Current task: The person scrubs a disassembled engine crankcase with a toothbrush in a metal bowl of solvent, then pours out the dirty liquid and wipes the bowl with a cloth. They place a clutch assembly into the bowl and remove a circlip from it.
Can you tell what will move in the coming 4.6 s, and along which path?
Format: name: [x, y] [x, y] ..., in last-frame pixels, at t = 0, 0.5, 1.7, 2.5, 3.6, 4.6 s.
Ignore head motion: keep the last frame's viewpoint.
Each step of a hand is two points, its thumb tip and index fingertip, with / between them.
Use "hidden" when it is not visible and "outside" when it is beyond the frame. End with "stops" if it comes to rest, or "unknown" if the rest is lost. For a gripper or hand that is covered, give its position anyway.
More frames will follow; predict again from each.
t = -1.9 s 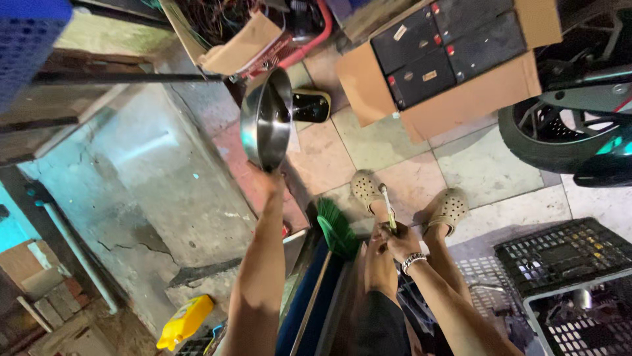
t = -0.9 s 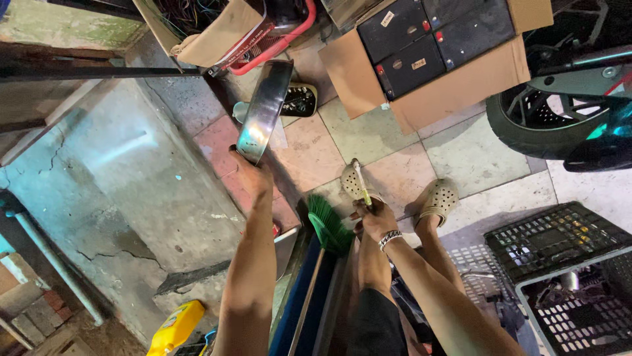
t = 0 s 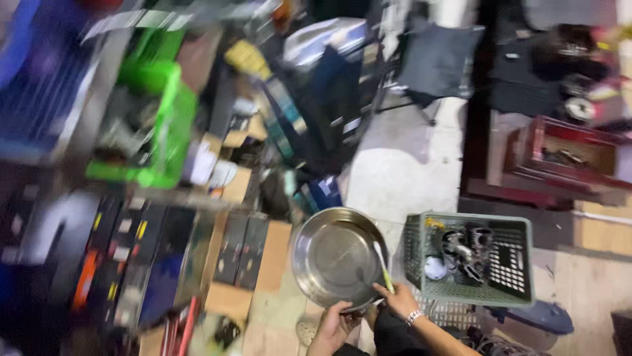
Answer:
round steel bowl: [339, 258] [459, 171] [509, 104] [519, 101] stops
green and white toothbrush: [383, 267] [499, 192] [543, 94] [568, 59] [566, 48] [551, 69]
silver crankcase cover: hidden [569, 41] [569, 41] [563, 43] [589, 10] [582, 35]
left hand: [347, 302]/[353, 303] [422, 174]/[423, 180] [542, 6]/[538, 15] [540, 34]/[533, 42] [579, 8]/outside [579, 37]/[588, 11]
right hand: [374, 284]/[381, 294] [473, 201]/[466, 204] [527, 91]/[523, 90] [558, 53]/[550, 59] [557, 40]/[552, 48] [542, 66]/[536, 65]

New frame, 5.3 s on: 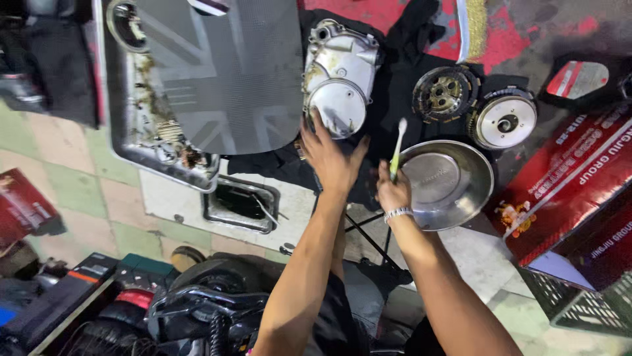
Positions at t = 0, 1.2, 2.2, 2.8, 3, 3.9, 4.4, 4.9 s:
green and white toothbrush: [398, 149] [364, 161] stops
silver crankcase cover: [339, 81] [333, 96] stops
small black rag: hidden hidden [452, 178] [394, 183] [414, 207] [411, 201] [410, 155] [451, 198]
left hand: [362, 140]/[313, 115] [316, 227]/[312, 224] [380, 191]/[380, 170] [375, 183]/[375, 161] [377, 183]/[381, 165] [378, 189]/[380, 168] [382, 189]/[384, 170] [378, 184]/[379, 165]
right hand: [379, 163]/[375, 175] [341, 206]/[323, 201] [423, 181]/[448, 170] [383, 206]/[386, 182] [413, 230]/[424, 217] [405, 219]/[403, 201] [387, 174]/[403, 155] [454, 223]/[451, 205]

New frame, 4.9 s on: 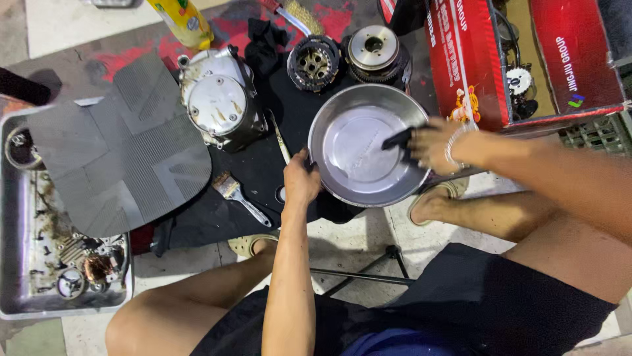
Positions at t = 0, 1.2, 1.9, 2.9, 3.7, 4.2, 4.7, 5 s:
round steel bowl: [370, 145] [380, 142] [377, 139] [374, 156] stops
small black rag: [403, 144] [362, 170] [344, 163] [337, 116] [351, 147] [331, 129] [350, 195] [331, 122]
left hand: [314, 163]/[304, 144] [323, 163]/[317, 152] [353, 192]/[331, 166] [320, 126]/[319, 116] [340, 176]/[344, 160] [311, 164]/[303, 148] [313, 166]/[304, 146] [310, 158]/[302, 143]
right hand: [427, 164]/[412, 156] [343, 200]/[344, 176] [367, 185]/[368, 139] [372, 193]/[358, 148] [365, 181]/[364, 138] [340, 144]/[332, 135] [361, 201]/[365, 190] [327, 121]/[330, 110]

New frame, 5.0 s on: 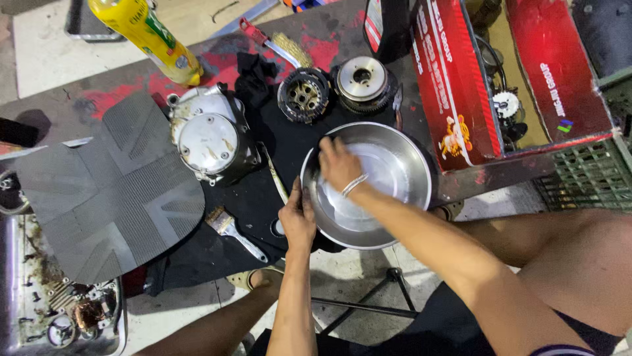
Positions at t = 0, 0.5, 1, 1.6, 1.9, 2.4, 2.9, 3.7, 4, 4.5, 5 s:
round steel bowl: [366, 185] [364, 184] [366, 184] [368, 185] [367, 185] [368, 182] [370, 181] [370, 173] [373, 174] [374, 173] [381, 184]
small black rag: [324, 152] [345, 127] [376, 133] [356, 156] [352, 231] [325, 211] [337, 170] [336, 132] [384, 215] [394, 161] [241, 231]
left hand: [305, 190]/[296, 175] [307, 197]/[296, 177] [311, 195]/[302, 179] [309, 190]/[300, 175] [305, 186]/[301, 177] [307, 187]/[302, 177] [308, 186]/[302, 174] [306, 181]/[300, 170] [312, 183]/[308, 176] [312, 187]/[308, 179] [258, 214]/[244, 198]
right hand: [320, 152]/[323, 141] [334, 126]/[343, 127] [376, 123]/[388, 127] [348, 149]/[358, 143] [360, 235]/[357, 228] [330, 214]/[324, 200] [327, 177]/[323, 166] [349, 148]/[343, 142] [389, 223]/[390, 212] [397, 161]/[395, 148] [333, 233]/[327, 207]

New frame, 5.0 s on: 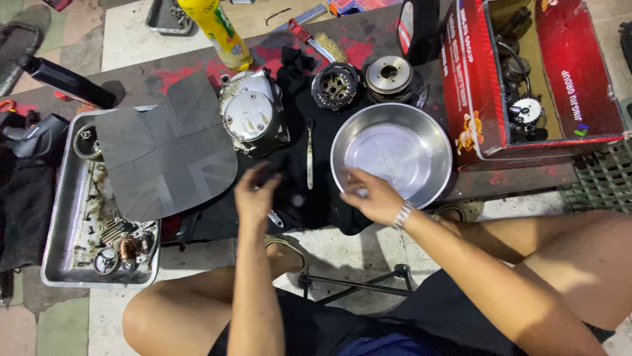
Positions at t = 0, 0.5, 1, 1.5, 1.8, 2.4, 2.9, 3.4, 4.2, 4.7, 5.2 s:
round steel bowl: [391, 158] [383, 157] [364, 162] stops
left hand: [280, 175]/[271, 161] [307, 180]/[304, 189] [301, 245]/[304, 218] [332, 158]/[373, 147] [319, 166]/[365, 153] [265, 192]/[253, 178] [319, 257]/[308, 253] [351, 238]/[369, 231] [333, 231]/[361, 220] [356, 234]/[352, 236] [368, 230]/[367, 232]
right hand: [343, 201]/[341, 179] [415, 196]/[422, 188] [403, 224]/[426, 233] [427, 174]/[431, 157] [341, 200]/[330, 168] [343, 238]/[340, 231] [364, 242]/[370, 240] [369, 238]/[370, 234] [365, 236]/[371, 246] [380, 230]/[388, 232] [399, 221]/[409, 223]

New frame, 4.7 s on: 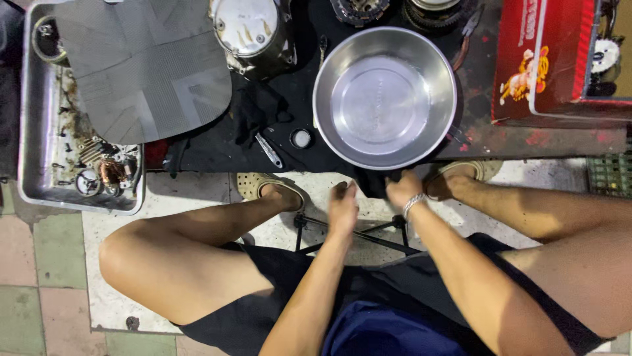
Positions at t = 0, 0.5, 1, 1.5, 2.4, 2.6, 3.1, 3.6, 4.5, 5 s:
round steel clutch assembly: [433, 10] [433, 10] [433, 10] [433, 10] [433, 10] [433, 10] [433, 10] [433, 10] [433, 10] outside
left hand: [359, 184]/[353, 185] [371, 181]/[370, 183] [369, 174]/[359, 178] [396, 192]/[366, 164] [371, 210]/[355, 177] [364, 216]/[361, 185] [338, 182]/[353, 183] [311, 189]/[331, 186] [343, 189]/[335, 188] [444, 21]/outside
right hand: [384, 182]/[391, 185] [406, 175]/[416, 178] [371, 183]/[367, 188] [379, 187]/[367, 193] [366, 183]/[360, 192] [372, 185]/[364, 193] [358, 205]/[360, 216] [356, 194]/[356, 202] [345, 233]/[345, 218] [449, 90]/[462, 79]

